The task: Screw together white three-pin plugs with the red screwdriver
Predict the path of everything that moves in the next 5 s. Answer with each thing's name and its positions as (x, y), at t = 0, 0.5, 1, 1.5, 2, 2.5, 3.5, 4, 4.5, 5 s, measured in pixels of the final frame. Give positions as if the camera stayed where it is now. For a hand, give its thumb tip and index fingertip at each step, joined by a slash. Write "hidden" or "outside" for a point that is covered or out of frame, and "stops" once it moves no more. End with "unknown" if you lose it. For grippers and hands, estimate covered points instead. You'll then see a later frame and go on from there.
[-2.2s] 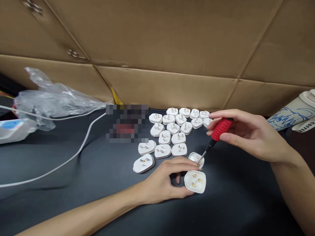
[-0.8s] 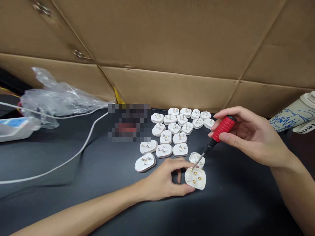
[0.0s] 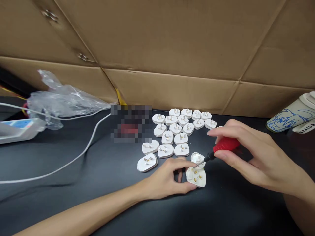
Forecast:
left hand: (196, 188)/(201, 172) (198, 186)/(201, 174) (197, 182)/(199, 174) stops
right hand: (219, 151)/(209, 139) (217, 153)/(210, 151) (214, 139)/(216, 140) (219, 155)/(211, 153) (217, 138)/(223, 140) (217, 148)/(209, 147) (217, 149)/(205, 146) (213, 143)/(219, 141) (215, 143)/(205, 136) (215, 145)/(210, 141)

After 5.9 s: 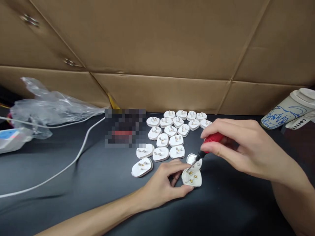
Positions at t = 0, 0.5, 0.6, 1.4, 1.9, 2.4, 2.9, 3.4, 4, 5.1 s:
red-handled screwdriver: (205, 148) (206, 144) (205, 143) (205, 144) (204, 144) (203, 147) (205, 148) (202, 145) (210, 145) (213, 137)
white three-pin plug: (192, 178) (192, 180) (192, 180) (192, 179) (191, 175) (190, 173) (191, 181) (191, 176) (193, 191) (193, 188)
left hand: (191, 185)/(192, 179) (192, 189)/(192, 181) (192, 190)/(191, 183) (191, 187)/(192, 182) (190, 184)/(193, 175) (190, 180)/(193, 168) (192, 190)/(193, 182) (191, 184)/(192, 173) (189, 201)/(196, 188) (190, 198)/(199, 179)
right hand: (205, 144)/(207, 148) (199, 134)/(205, 136) (203, 140)/(198, 134) (200, 137)/(203, 137) (200, 140)/(200, 140) (204, 148)/(199, 145) (208, 145)/(194, 138) (199, 143)/(198, 140) (207, 147)/(205, 141) (211, 131)/(213, 127)

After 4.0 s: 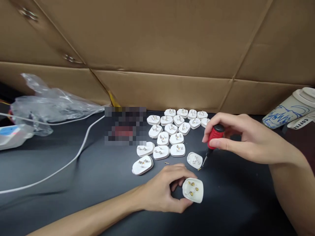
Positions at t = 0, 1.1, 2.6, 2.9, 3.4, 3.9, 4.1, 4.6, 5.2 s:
red-handled screwdriver: (212, 144) (215, 135) (215, 134) (214, 135) (215, 136) (212, 138) (211, 138) (215, 139) (215, 138)
left hand: (189, 199)/(197, 186) (191, 196)/(200, 178) (190, 196)/(201, 176) (192, 194)/(203, 174) (192, 194)/(203, 173) (193, 195)/(205, 175) (194, 194)/(205, 175) (192, 192)/(204, 172) (193, 194)/(204, 173)
right hand: (209, 145)/(207, 139) (213, 129)/(215, 125) (213, 126)/(216, 122) (211, 132)/(214, 126) (211, 132)/(213, 127) (210, 134)/(211, 128) (208, 135)/(209, 130) (211, 136)/(215, 129) (211, 136)/(215, 128)

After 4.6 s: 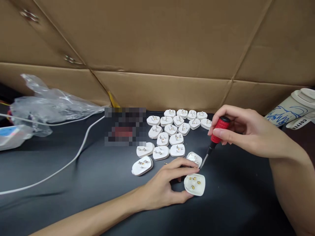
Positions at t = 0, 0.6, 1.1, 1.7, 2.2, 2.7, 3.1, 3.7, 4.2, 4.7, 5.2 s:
red-handled screwdriver: (215, 140) (215, 138) (216, 141) (210, 148) (216, 143) (216, 142) (215, 143) (215, 143) (217, 147) (215, 143) (215, 145)
white three-pin plug: (195, 184) (195, 185) (194, 191) (195, 190) (195, 188) stops
left hand: (192, 192)/(203, 173) (193, 195)/(204, 174) (191, 200)/(202, 182) (193, 201)/(203, 184) (191, 198)/(203, 178) stops
right hand: (211, 136)/(214, 130) (210, 136)/(215, 128) (212, 142)/(215, 135) (208, 151)/(208, 146) (215, 146)/(216, 139) (215, 144)/(218, 137) (214, 145)/(216, 138) (214, 145)/(215, 138) (218, 148)/(213, 146) (213, 146)/(212, 140) (216, 145)/(211, 143)

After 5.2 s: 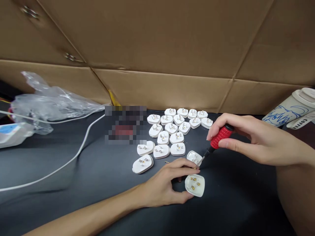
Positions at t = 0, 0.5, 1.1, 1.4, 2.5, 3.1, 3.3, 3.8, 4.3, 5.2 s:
red-handled screwdriver: (215, 144) (213, 143) (218, 145) (214, 146) (210, 157) (209, 152) (207, 158) (207, 153) (208, 155) (206, 147)
white three-pin plug: (195, 185) (195, 185) (194, 181) (194, 179) (193, 177) (193, 176) (193, 177) (191, 173) (190, 175) (192, 166)
small brass screw: (197, 168) (196, 168) (191, 176) (190, 174) (189, 178) (188, 177) (189, 179) hidden hidden hidden
left hand: (192, 194)/(203, 175) (192, 195)/(203, 175) (193, 191)/(199, 175) (193, 189)/(198, 173) (193, 188)/(197, 176) (193, 187)/(193, 179) (194, 188)/(193, 180) (193, 184)/(195, 171) (192, 186)/(194, 173) (194, 175)/(195, 161)
right hand: (216, 143)/(211, 141) (215, 145)/(207, 136) (221, 149)/(214, 138) (217, 150)/(211, 139) (211, 161)/(204, 154) (207, 154)/(204, 148) (211, 161)/(195, 154) (208, 150)/(213, 153) (210, 156)/(197, 150) (207, 143)/(209, 144)

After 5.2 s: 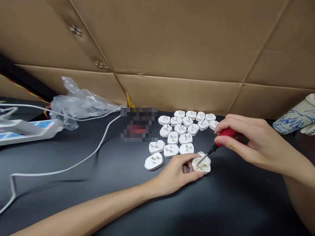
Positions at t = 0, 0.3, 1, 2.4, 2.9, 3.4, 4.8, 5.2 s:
left hand: (204, 173)/(204, 161) (205, 172)/(206, 161) (202, 173)/(205, 161) (204, 173)/(205, 161) (204, 172)/(205, 159) (203, 172)/(205, 160) (200, 167)/(202, 157) (203, 172)/(204, 160)
right hand: (220, 139)/(221, 140) (223, 143)/(222, 143) (221, 141)/(218, 140) (223, 147)/(214, 143) (223, 141)/(219, 140) (220, 134)/(224, 132) (218, 135)/(216, 131) (220, 142)/(214, 139)

